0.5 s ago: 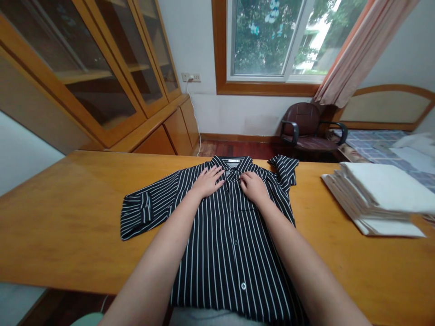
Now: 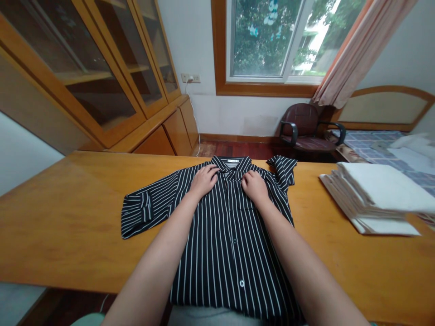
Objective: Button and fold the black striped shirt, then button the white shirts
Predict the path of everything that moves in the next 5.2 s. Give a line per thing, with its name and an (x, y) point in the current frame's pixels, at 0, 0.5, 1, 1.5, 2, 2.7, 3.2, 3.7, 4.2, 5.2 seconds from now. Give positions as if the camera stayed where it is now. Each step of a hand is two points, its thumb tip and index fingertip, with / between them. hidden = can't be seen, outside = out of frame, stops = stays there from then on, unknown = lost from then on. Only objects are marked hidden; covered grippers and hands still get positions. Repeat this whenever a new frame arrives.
left hand: (217, 176)/(221, 170) (231, 198)/(232, 185) (226, 190)/(229, 178) (223, 189)/(226, 187) (223, 193)/(225, 191) (220, 188)/(222, 188) (222, 193)/(226, 195) (235, 209)/(231, 211) stops
right hand: (245, 179)/(243, 180) (245, 177)/(243, 179) (246, 176)/(243, 178) (246, 176)/(244, 178) (244, 177)/(241, 178) (235, 210)/(224, 205) (236, 210)/(231, 209) (235, 205)/(232, 206) (236, 205)/(234, 206) (234, 207)/(234, 210)

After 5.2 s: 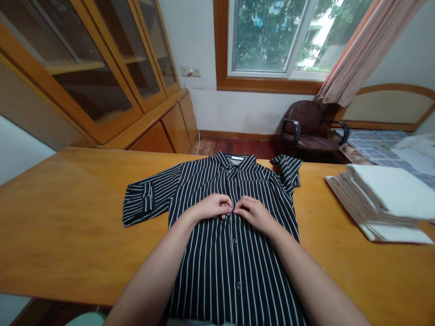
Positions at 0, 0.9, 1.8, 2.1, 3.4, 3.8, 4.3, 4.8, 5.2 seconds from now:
right hand: (235, 211)/(236, 213) (235, 208)/(236, 212) (235, 210)/(235, 212) (236, 209)/(236, 211) (233, 210)/(234, 212) (233, 210)/(232, 204) (233, 210)/(233, 210) (237, 208)/(239, 210) (237, 206)/(241, 212)

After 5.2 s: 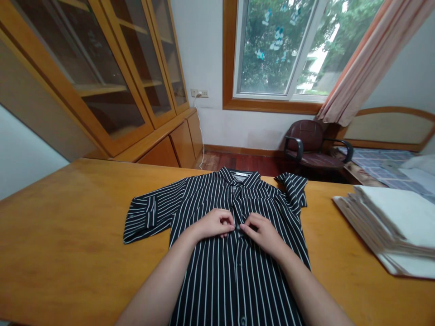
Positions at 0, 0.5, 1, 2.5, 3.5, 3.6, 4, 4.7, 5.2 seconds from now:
black striped shirt: (238, 244) (238, 244) (238, 242) (237, 253) stops
left hand: (236, 229)/(233, 230) (234, 228)/(233, 229) (233, 224)/(233, 226) (226, 223)/(230, 211) (232, 250)/(234, 251) stops
right hand: (242, 225)/(246, 232) (242, 224)/(245, 231) (242, 220)/(246, 228) (241, 244)/(236, 241) (236, 252)/(238, 251) (237, 252)/(238, 251) (239, 250)/(240, 252) (239, 249)/(240, 251) (235, 252)/(236, 244)

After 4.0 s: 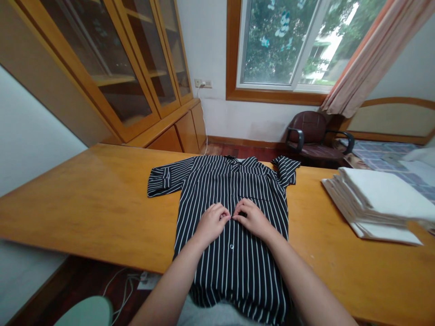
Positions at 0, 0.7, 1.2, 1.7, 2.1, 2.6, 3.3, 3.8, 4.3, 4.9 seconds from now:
left hand: (228, 215)/(229, 219) (228, 215)/(229, 219) (229, 214)/(230, 219) (229, 214)/(229, 218) (228, 214)/(229, 219) (230, 214)/(230, 218) (226, 212)/(232, 208) (230, 216)/(234, 205) (230, 216)/(234, 206) (230, 211)/(232, 197)
right hand: (234, 217)/(235, 218) (234, 217)/(235, 218) (231, 218)/(233, 212) (234, 217)/(231, 216) (233, 217)/(235, 217) (233, 214)/(237, 216) (243, 212)/(243, 214) (241, 209)/(245, 217) (241, 208)/(247, 218) (240, 203)/(246, 211)

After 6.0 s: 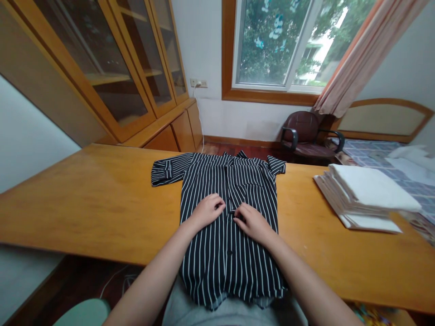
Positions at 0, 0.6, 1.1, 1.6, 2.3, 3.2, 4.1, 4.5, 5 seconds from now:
left hand: (224, 205)/(225, 207) (229, 220)/(228, 223) stops

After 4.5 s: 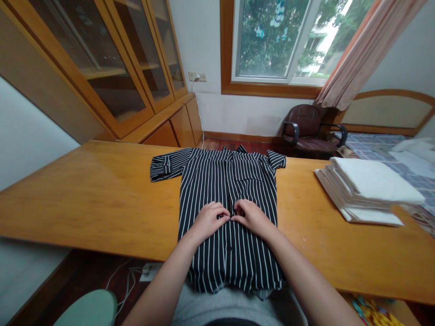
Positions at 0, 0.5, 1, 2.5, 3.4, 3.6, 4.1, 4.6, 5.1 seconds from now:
left hand: (229, 216)/(230, 219) (229, 216)/(229, 219) (229, 216)/(229, 218) (225, 204)/(229, 194) (229, 243)/(228, 243) (229, 240)/(228, 242) (230, 224)/(228, 227) (229, 220)/(227, 223) (225, 209)/(226, 212)
right hand: (232, 219)/(233, 211) (233, 218)/(234, 217) (232, 218)/(236, 217) (232, 233)/(227, 228) (233, 244)/(233, 242) (233, 245)/(233, 242) (235, 228)/(233, 227) (232, 224)/(234, 224) (232, 211)/(233, 213)

